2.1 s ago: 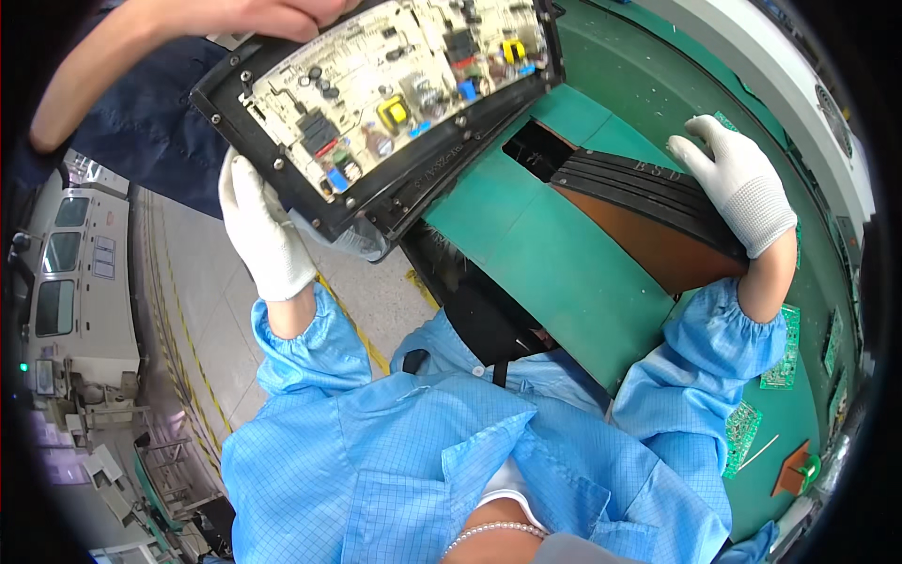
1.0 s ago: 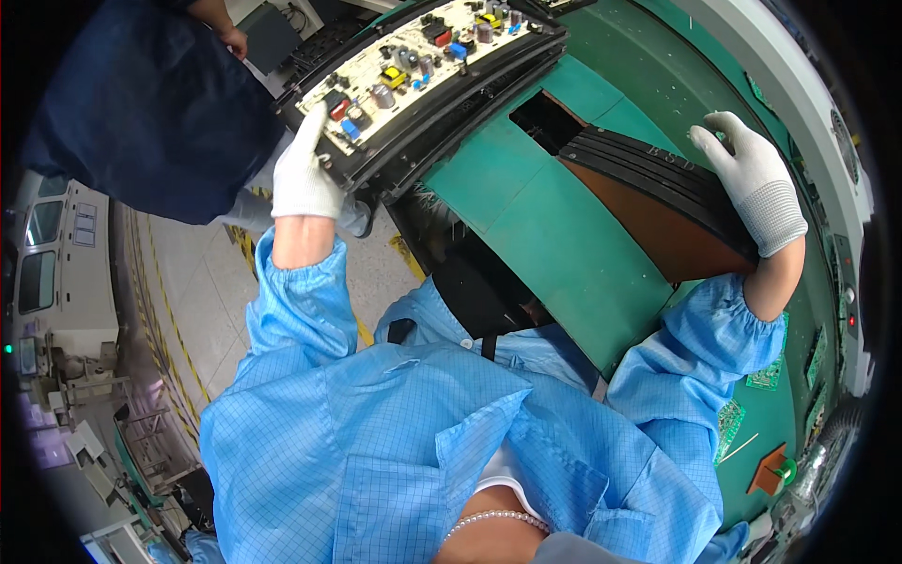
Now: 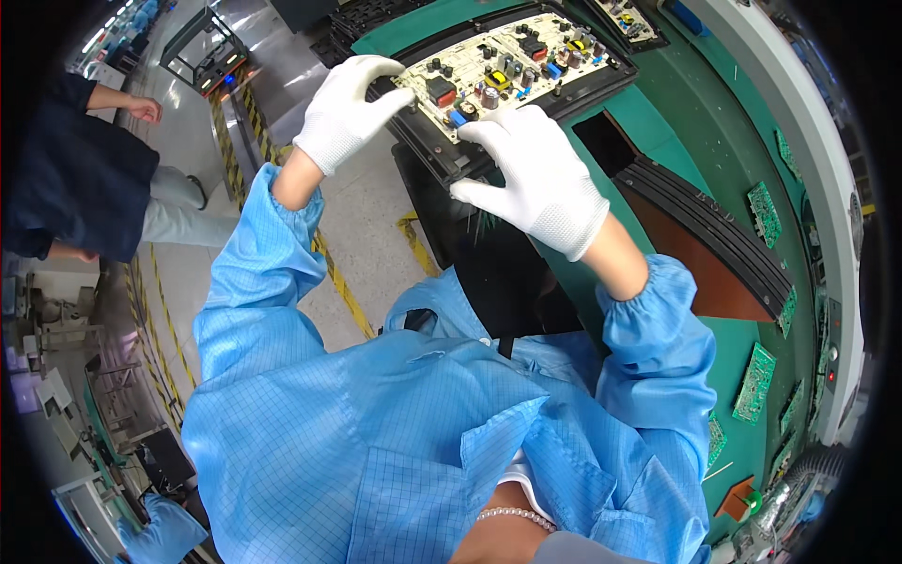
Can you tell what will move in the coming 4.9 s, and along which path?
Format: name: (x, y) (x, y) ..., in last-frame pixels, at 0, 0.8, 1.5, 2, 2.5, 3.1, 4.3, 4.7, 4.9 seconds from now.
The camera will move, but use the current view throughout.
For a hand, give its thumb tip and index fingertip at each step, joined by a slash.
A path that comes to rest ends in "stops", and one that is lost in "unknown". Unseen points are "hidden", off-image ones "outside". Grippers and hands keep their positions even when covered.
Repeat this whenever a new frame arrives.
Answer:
black solder carrier pallet: (500, 82) (505, 76) (501, 83) (498, 88) (496, 91) (514, 102) (498, 91) stops
cream and green circuit board panel: (500, 66) (500, 66) (500, 66) (500, 66) (500, 66) (500, 66) (503, 71) (487, 60) (483, 61)
left hand: (400, 93)/(394, 67) (393, 133)/(399, 89) (395, 69)/(387, 54) (465, 23)/(455, 12) (493, 28)/(479, 21) (555, 13)/(552, 5) (375, 93)/(391, 106) (399, 94)/(403, 99) (400, 86)/(410, 93)
right hand: (465, 187)/(473, 134) (455, 178)/(469, 139) (554, 92)/(574, 86) (606, 59)/(616, 62) (600, 62)/(611, 64) (587, 36)/(593, 32) (577, 31)/(593, 31) (563, 58)/(584, 59) (566, 57)/(583, 58)

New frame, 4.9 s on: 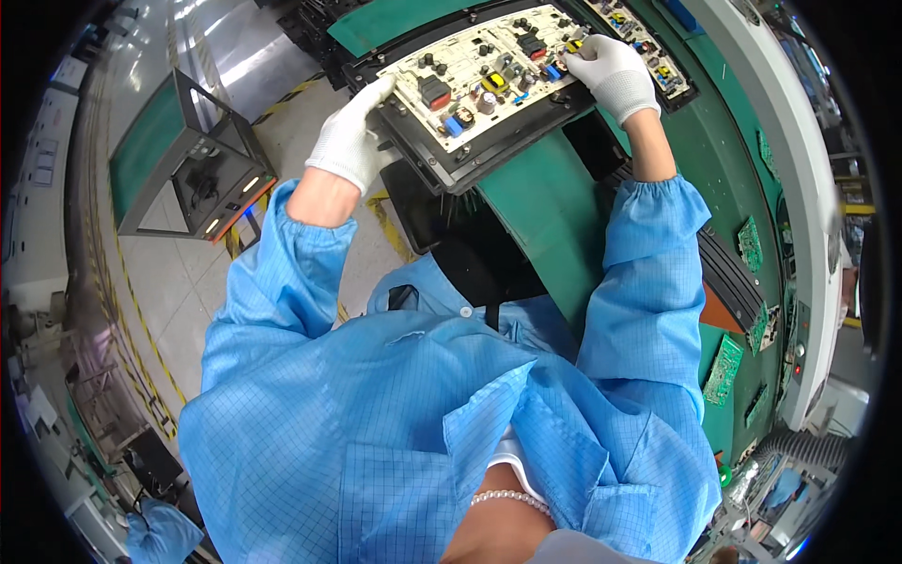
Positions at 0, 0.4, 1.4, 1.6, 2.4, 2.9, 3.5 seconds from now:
black solder carrier pallet: (486, 87) (471, 114) (376, 130) (354, 131) (176, 203) (223, 196) (223, 196)
black solder carrier pallet: (496, 120) (486, 126) (412, 145) (391, 143) (188, 202) (200, 216) hidden
cream and green circuit board panel: (489, 72) (512, 78) (637, 97) (632, 93) (676, 118) (682, 138) (725, 204)
left hand: (384, 81)/(393, 85) (386, 77)/(401, 79) (286, 193)/(302, 181) (285, 204)/(298, 195) (183, 244)/(178, 246) (265, 188)/(259, 186) (665, 173)/(681, 148)
right hand: (565, 55)/(582, 56) outside (721, 69)/(734, 67) (724, 74)/(734, 73) (760, 129)/(768, 117) (734, 124)/(744, 116) (724, 164)/(728, 159)

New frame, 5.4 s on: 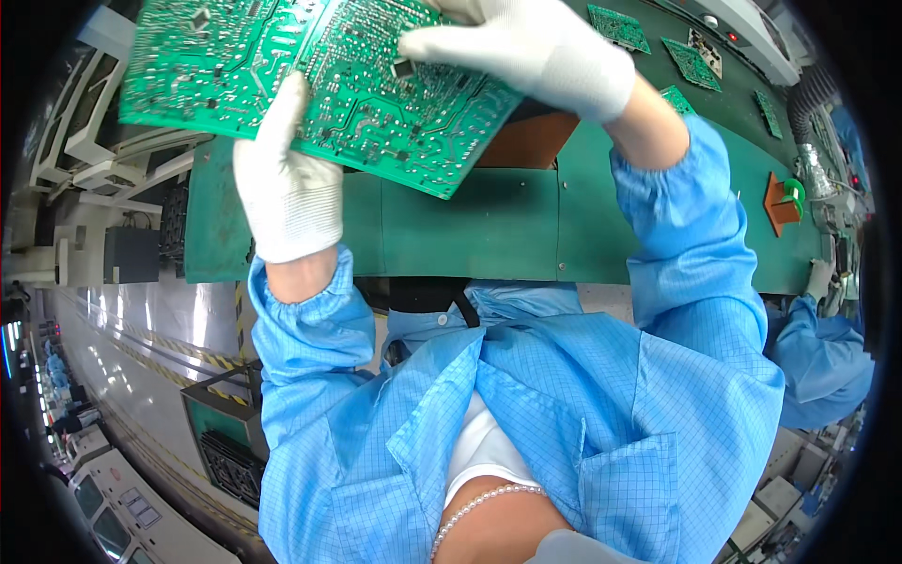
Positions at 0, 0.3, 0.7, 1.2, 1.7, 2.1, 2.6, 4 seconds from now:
cream and green circuit board panel: (324, 78) (427, 47) (444, 67) (457, 131) (411, 98) (328, 42) (413, 62) (597, 25)
green circuit board half: hidden hidden hidden hidden hidden outside (598, 27) (679, 72)
black solder carrier pallet: (331, 32) (331, 32) (331, 32) (331, 32) (331, 32) (331, 32) (331, 32) (440, 3)
cream and green circuit board panel: (338, 28) (338, 28) (338, 28) (338, 28) (338, 28) (338, 28) (338, 28) outside
left hand: (316, 101)/(298, 67) (390, 177)/(391, 160) (390, 204)/(390, 186) (247, 246)/(248, 209) (326, 141)/(311, 113) (305, 42)/(303, 35) (379, 60)/(384, 51) (337, 26)/(322, 27)
right hand: (410, 42)/(401, 23) (447, 2)/outside (451, 22)/(446, 7) (505, 172)/(502, 160) (561, 45)/(540, 3) outside (597, 3)/(612, 10) (610, 2)/outside

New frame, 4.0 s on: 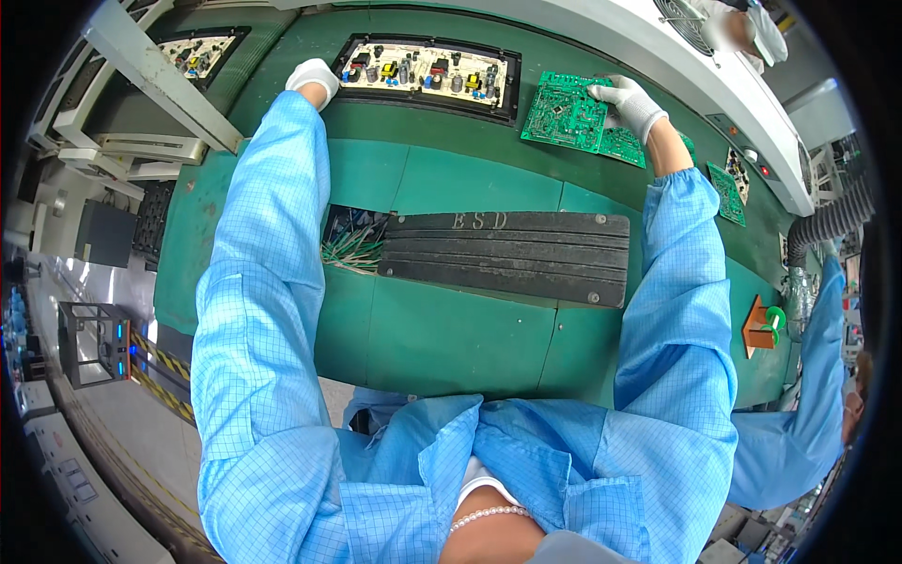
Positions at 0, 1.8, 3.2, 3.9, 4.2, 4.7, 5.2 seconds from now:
black solder carrier pallet: (426, 76) (259, 281) (256, 286) (243, 272) (261, 265) (274, 254) (285, 249)
cream and green circuit board panel: (426, 72) (257, 263) (277, 249) stops
left hand: (328, 81)/(317, 78) (253, 335)/(257, 328) (218, 289)/(208, 277) (238, 244)/(225, 231) (248, 229)/(235, 220) (241, 228)/(249, 190) (274, 152)/(263, 144)
right hand: (583, 88)/(583, 87) (493, 353)/(459, 275) (316, 239)/(314, 226) (312, 247)/(319, 232) (313, 258)/(322, 240) (308, 248)/(321, 234) (306, 252)/(318, 237)

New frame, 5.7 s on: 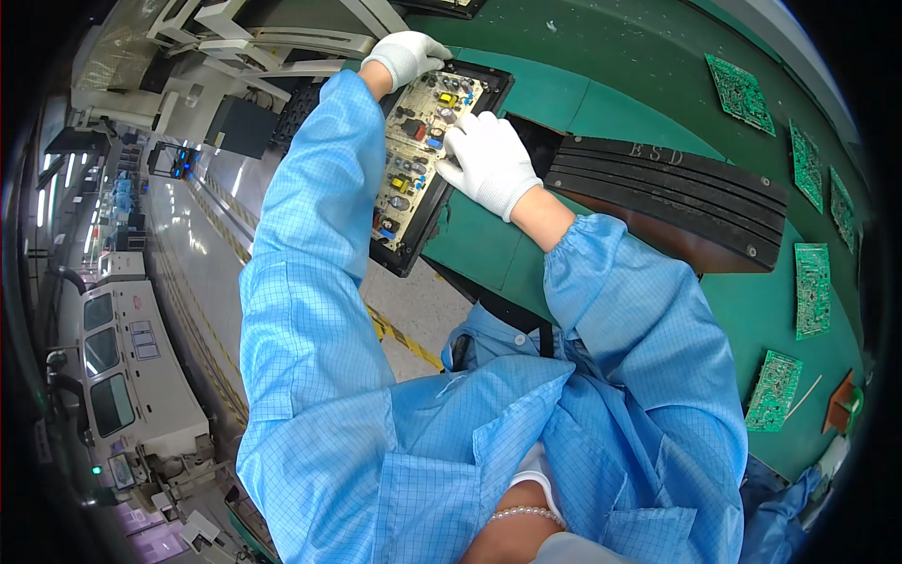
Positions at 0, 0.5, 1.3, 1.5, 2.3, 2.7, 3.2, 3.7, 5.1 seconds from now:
black solder carrier pallet: (427, 158) (421, 161) (412, 166) (396, 174) (405, 151) (385, 178) (388, 189) (402, 198) (382, 191)
cream and green circuit board panel: (423, 152) (423, 152) (423, 152) (389, 176) (391, 154) (375, 178) (372, 181) (358, 183) (500, 133)
left hand: (441, 63)/(446, 53) (457, 99)/(452, 81) (430, 117)/(436, 89) (394, 146)/(397, 122) (396, 175)/(397, 149) (375, 200)/(376, 178) (380, 192)/(379, 177) (365, 178)/(367, 164) (467, 151)/(486, 109)
right hand: (443, 164)/(458, 151) (412, 181)/(423, 171) (411, 205)/(419, 179) (413, 209)/(420, 178) (424, 215)/(426, 184) (420, 216)/(422, 186) (435, 210)/(428, 173) (441, 207)/(435, 173) (588, 293)/(635, 222)

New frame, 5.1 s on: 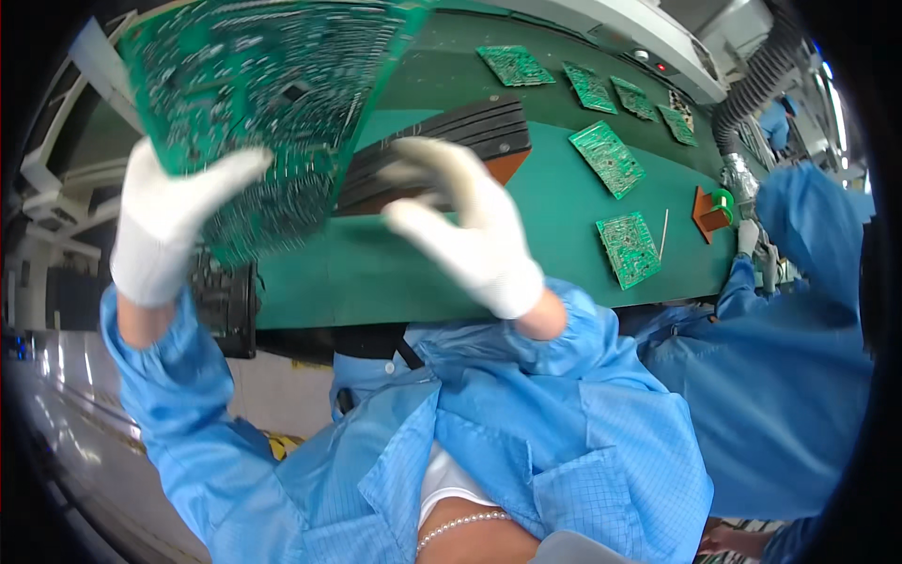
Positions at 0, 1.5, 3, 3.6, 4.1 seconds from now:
cream and green circuit board panel: (268, 113) (229, 182) (364, 135) (398, 213) (352, 166)
left hand: (258, 158)/(262, 128) (229, 160)/(211, 121) (328, 264)/(330, 251) (226, 307)/(219, 270) (305, 223)/(278, 181)
right hand: (390, 212)/(400, 150) (416, 98)/(417, 57) (390, 96)/(375, 79) (462, 255)/(435, 232) (512, 101)/(460, 52)

